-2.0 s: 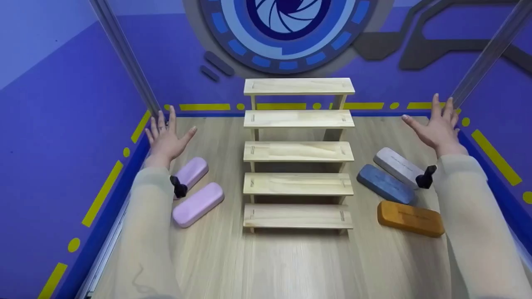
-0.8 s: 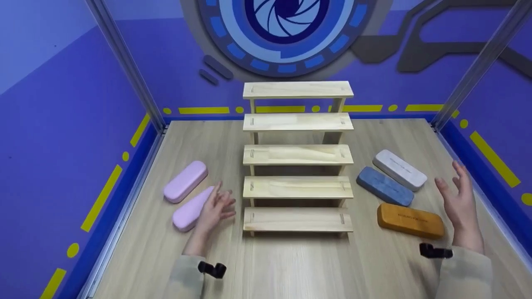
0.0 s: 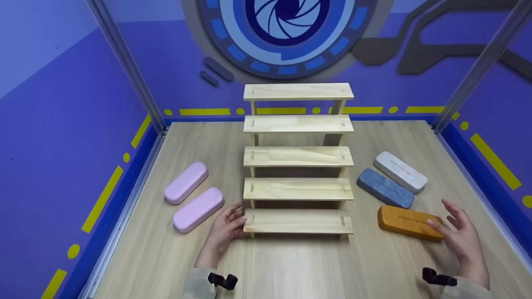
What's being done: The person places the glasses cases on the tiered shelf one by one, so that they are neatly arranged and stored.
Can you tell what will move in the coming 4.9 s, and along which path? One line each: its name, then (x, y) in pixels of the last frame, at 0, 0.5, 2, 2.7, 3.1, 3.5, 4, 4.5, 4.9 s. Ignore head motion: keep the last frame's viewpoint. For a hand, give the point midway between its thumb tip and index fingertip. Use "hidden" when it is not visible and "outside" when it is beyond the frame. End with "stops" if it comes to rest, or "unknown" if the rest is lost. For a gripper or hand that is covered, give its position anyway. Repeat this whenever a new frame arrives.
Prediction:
orange glasses case: (411, 223) (410, 222) (412, 222) (419, 201) (419, 181) (411, 160) (395, 131) (373, 104) (352, 90)
right hand: (437, 208) (433, 216) (430, 224) (442, 208) (443, 191) (437, 168) (420, 138) (398, 110) (375, 93)

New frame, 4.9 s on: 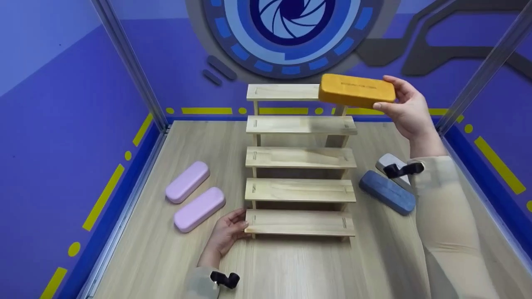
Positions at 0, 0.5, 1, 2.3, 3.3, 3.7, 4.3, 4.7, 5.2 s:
orange glasses case: (357, 91) (329, 82) (313, 82) (305, 86) stops
right hand: (380, 95) (351, 83) (334, 81) (327, 86) (331, 87) (336, 86) (350, 89) (367, 99) (389, 123)

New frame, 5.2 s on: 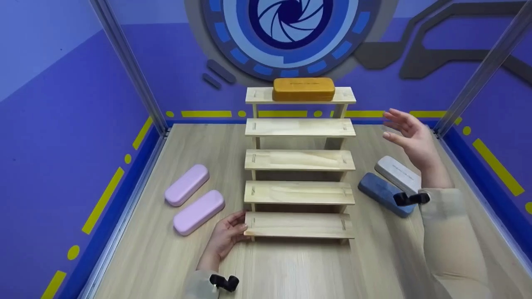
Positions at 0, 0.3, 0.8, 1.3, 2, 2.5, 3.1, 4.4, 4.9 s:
blue glasses case: (386, 194) (386, 194) (386, 194) (386, 194) (386, 194) (387, 192) (387, 191) (404, 175) (407, 164)
right hand: (387, 126) (398, 145) (407, 173) (413, 190) (405, 198) (402, 203) (403, 201) (421, 185) (428, 176)

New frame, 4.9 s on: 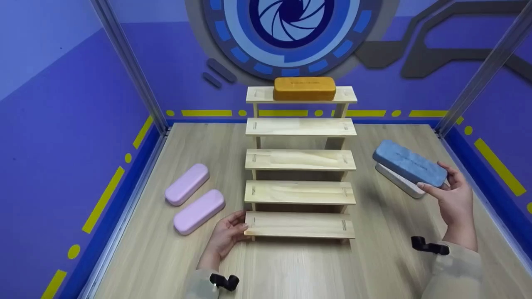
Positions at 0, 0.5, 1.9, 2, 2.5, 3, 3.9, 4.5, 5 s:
blue glasses case: (410, 164) (409, 150) (342, 120) (336, 120) (313, 119) (305, 120) stops
right hand: (429, 176) (427, 163) (364, 127) (358, 125) (334, 121) (325, 121) (323, 124) (324, 125) (332, 124)

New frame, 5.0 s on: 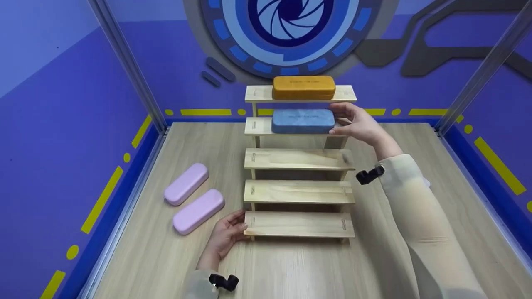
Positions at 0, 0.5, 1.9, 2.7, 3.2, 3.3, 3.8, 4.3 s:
white glasses case: (427, 184) (427, 184) (427, 184) (427, 184) (402, 174) (403, 174) stops
right hand: (332, 123) (354, 124) (417, 159) (419, 179) (417, 185) (417, 185) (418, 181) (421, 179)

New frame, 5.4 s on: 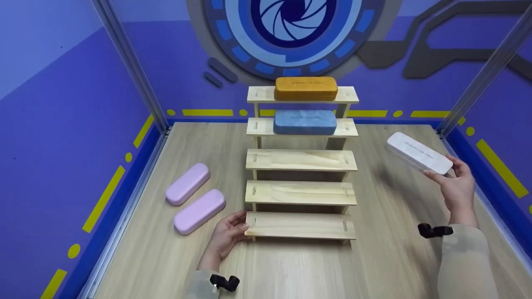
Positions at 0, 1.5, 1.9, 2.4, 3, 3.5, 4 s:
white glasses case: (419, 154) (388, 146) (366, 148) (341, 150) (317, 152) (306, 154) (304, 155)
right hand: (435, 167) (411, 156) (388, 156) (364, 155) (340, 156) (327, 156) (325, 157)

